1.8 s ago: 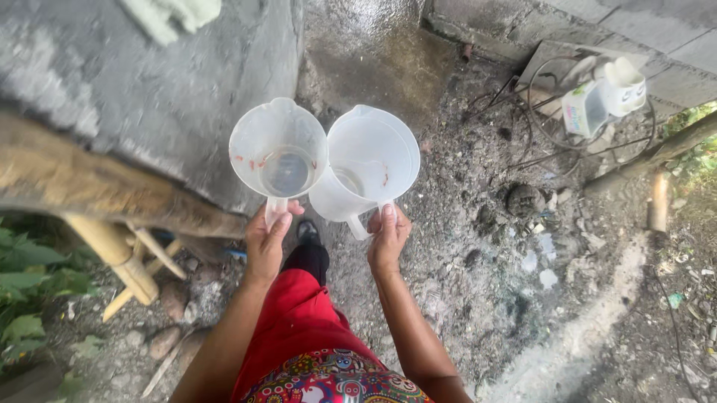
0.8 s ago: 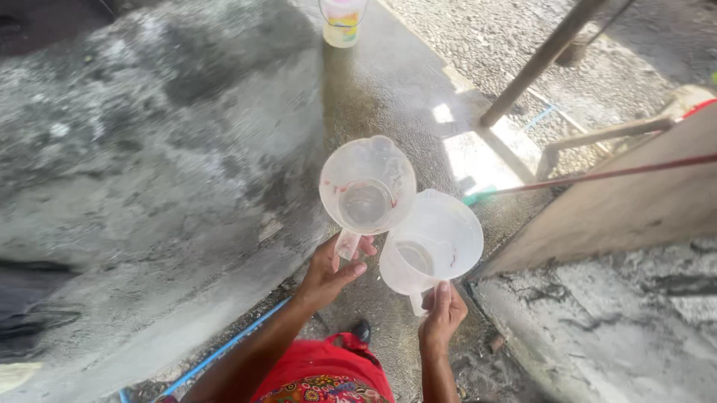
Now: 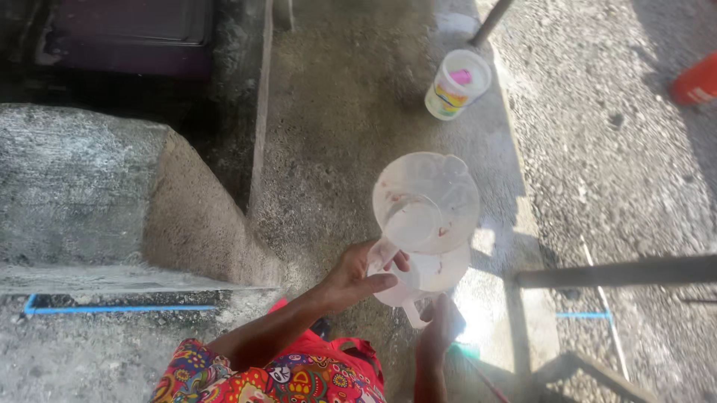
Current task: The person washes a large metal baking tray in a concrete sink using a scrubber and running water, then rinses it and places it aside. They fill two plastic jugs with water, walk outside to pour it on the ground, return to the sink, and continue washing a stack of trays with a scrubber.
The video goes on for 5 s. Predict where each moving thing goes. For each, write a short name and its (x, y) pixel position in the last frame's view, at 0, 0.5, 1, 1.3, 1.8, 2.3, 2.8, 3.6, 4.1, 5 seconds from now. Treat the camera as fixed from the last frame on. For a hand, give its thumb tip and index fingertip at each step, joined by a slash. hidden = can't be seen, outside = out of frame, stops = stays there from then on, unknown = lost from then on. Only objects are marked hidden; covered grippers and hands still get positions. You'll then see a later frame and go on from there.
small clear plastic measuring jug: (423, 206) (428, 79) outside outside outside outside outside (171, 83) outside outside
tall translucent plastic pitcher: (428, 260) (433, 136) (319, 41) outside outside (44, 37) (48, 34) (51, 20) (66, 11) (55, 2)
left hand: (393, 281)/(399, 264) (434, 139)/(428, 131) (329, 17)/(319, 17) outside outside outside outside (121, 14)/(119, 31) (144, 24)/(142, 36) outside/(92, 2)
right hand: (444, 295)/(428, 311) (459, 148)/(458, 169) (352, 40)/(353, 56) outside outside outside outside (162, 69)/(156, 72) outside outside

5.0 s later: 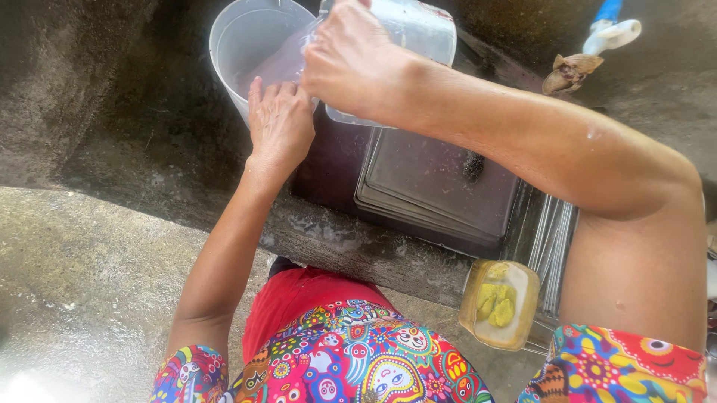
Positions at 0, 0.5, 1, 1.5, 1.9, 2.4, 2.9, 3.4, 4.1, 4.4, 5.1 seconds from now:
small clear plastic measuring jug: (392, 45) (392, 46) (328, 163) (340, 140) (397, 76) (394, 57) (381, 54) (344, 153) (338, 138) (386, 94) (401, 34)
tall translucent plastic pitcher: (264, 62) (273, 63) (271, 87) stops
left hand: (303, 108)/(305, 102) (289, 116)/(300, 115) (303, 146)/(307, 126) (339, 202)/(337, 170) (332, 192)/(327, 157) (328, 187)/(317, 150) (326, 180)/(318, 143) (318, 182)/(310, 147) (318, 189)/(310, 156) (317, 187)/(308, 153) (318, 175)/(309, 140)
right hand: (345, 84)/(351, 81) (372, 87)/(374, 80) (345, 154)/(346, 152) (362, 139)/(359, 136) (416, 92)/(412, 105) (375, 78)/(378, 77) (343, 113)/(347, 98) (360, 145)/(360, 140) (350, 136)/(358, 136) (390, 118)/(389, 122) (361, 91)/(369, 85)

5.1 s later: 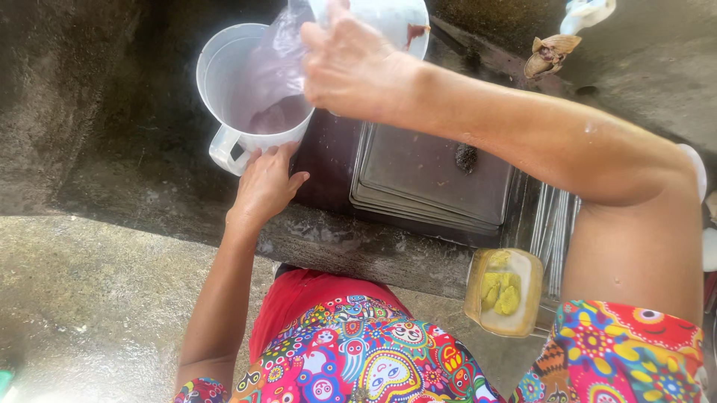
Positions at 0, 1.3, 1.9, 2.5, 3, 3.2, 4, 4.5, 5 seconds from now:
small clear plastic measuring jug: (370, 28) (320, 169) (352, 119) (296, 80) (282, 115) (274, 56) (343, 109) (558, 143) (652, 60)
tall translucent plastic pitcher: (255, 92) (255, 92) (255, 92) (255, 92) (255, 92) (241, 105) (316, 121) (522, 150) (625, 75)
left hand: (305, 176)/(292, 142) (324, 208)/(314, 183) (318, 211)/(308, 183) (289, 204)/(273, 184) (257, 185)/(210, 157) (250, 162)/(222, 140) (294, 166)/(275, 171) (480, 170)/(468, 169) (594, 93)/(588, 91)
right hand: (336, 89)/(344, 81) (333, 162)/(333, 159) (357, 139)/(361, 134) (350, 82)/(362, 70) (334, 44)/(313, 51) (344, 14)/(328, 22) (376, 192)/(386, 173) (498, 197)/(471, 190) (603, 115)/(587, 106)

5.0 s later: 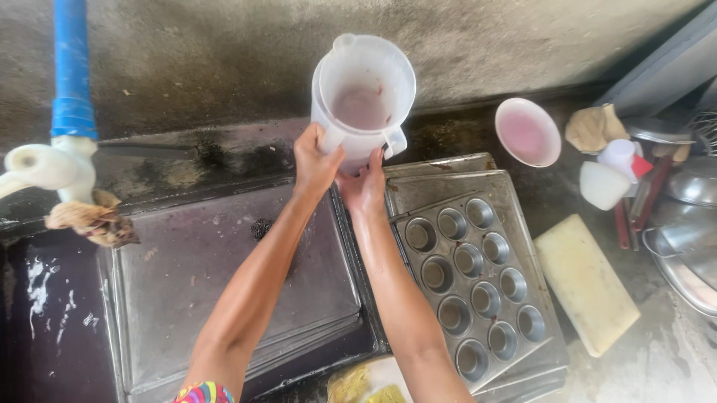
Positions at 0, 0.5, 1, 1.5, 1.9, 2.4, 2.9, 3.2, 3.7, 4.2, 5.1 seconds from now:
small clear plastic measuring jug: (364, 85) (384, 84) hidden hidden hidden hidden hidden hidden hidden hidden hidden
tall translucent plastic pitcher: (361, 107) (346, 128) stops
dark steel wool scrubber: (264, 232) (264, 232) (264, 232) (264, 232) (264, 232) (264, 232) (257, 260) (186, 236) (247, 220) (284, 225) (85, 237)
large flat metal baking tray: (235, 280) (235, 280) (234, 269) (215, 281) (185, 296) (177, 293) (190, 294) (195, 280) (190, 285) (188, 288) (181, 286)
left hand: (339, 145)/(327, 148) (301, 165)/(284, 143) (159, 334)/(110, 335) (143, 339)/(126, 340) (114, 354)/(91, 357) (105, 373)/(74, 353) (106, 347)/(80, 336) (118, 340)/(90, 331) (127, 340)/(87, 334) (128, 343)/(88, 336) (128, 345)/(94, 334)
right hand: (380, 151)/(368, 142) (334, 194)/(350, 180) (319, 263)/(343, 232) (279, 312)/(287, 287) (289, 365)/(298, 342) (291, 360)/(305, 338) (264, 263)/(263, 250) (193, 256)/(192, 237) (251, 241)/(253, 224) (281, 229)/(287, 213) (120, 260)/(112, 241)

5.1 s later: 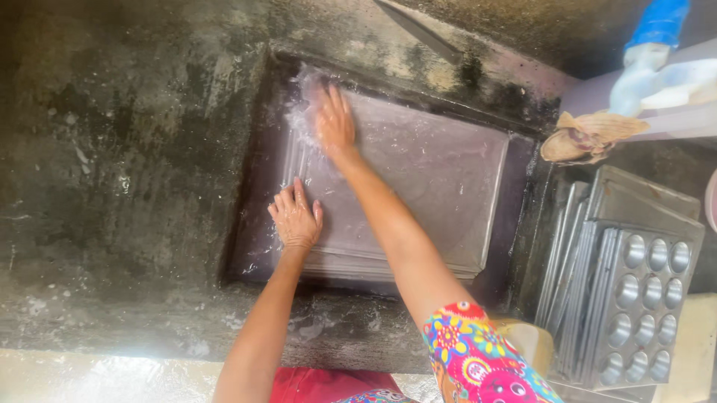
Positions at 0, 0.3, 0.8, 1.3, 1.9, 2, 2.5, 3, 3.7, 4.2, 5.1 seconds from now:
dark steel wool scrubber: (325, 92) (372, 149) (355, 181) (385, 175) (482, 157) (465, 128) (468, 201) (364, 115) (354, 262) (449, 303) (259, 238)
large flat metal baking tray: (398, 179) (398, 176) (401, 173) (395, 176) (385, 184) (386, 179) (384, 178) (394, 178) (420, 169) (406, 179) (114, 247)
left hand: (315, 203)/(294, 180) (306, 194)/(294, 181) (301, 167)/(291, 183) (296, 192)/(297, 170) (298, 204)/(293, 182) (298, 201)/(293, 180) (296, 202)/(291, 178) (298, 198)/(294, 181) (332, 192)/(312, 188) (345, 223)/(337, 221) (123, 372)/(79, 377)
right hand: (324, 124)/(323, 102) (356, 165)/(354, 152) (344, 192)/(341, 185) (360, 182)/(367, 169) (477, 154)/(486, 149) (439, 133)/(455, 125) (436, 200)/(445, 186) (332, 132)/(335, 118) (341, 252)/(333, 246) (454, 252)/(452, 256) (274, 205)/(287, 186)

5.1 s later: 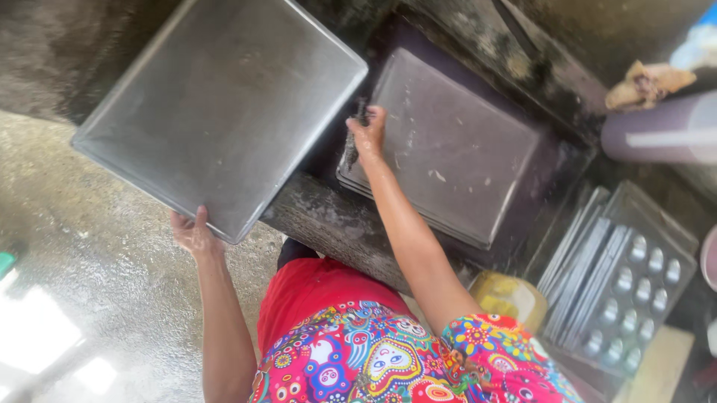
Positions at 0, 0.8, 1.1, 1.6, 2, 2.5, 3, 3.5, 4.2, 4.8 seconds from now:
dark steel wool scrubber: (360, 121) (387, 122) (495, 202) (390, 137) (530, 150) (405, 73) (480, 194) (461, 235) (356, 100) (504, 214)
large flat metal baking tray: (222, 110) (233, 99) stops
large flat metal baking tray: (446, 146) (447, 136) (444, 143) (449, 144) (446, 144) (448, 146) (437, 142) (422, 110) (212, 100) (227, 84)
left hand: (204, 203)/(170, 195) (344, 153)/(345, 141) (349, 152)/(349, 141) (346, 152)/(347, 140) (348, 152)/(349, 141) (346, 150)/(346, 144) (360, 135)/(346, 144) (345, 143)/(341, 140) (201, 207)/(172, 195) (353, 155)/(351, 144)
right hand: (353, 124)/(368, 112) (380, 139)/(385, 128) (488, 181)/(494, 173) (396, 152)/(397, 137) (511, 150)/(525, 146) (388, 89)/(394, 78) (469, 200)/(485, 189) (476, 224)/(475, 223) (363, 86)/(366, 81) (505, 214)/(516, 213)

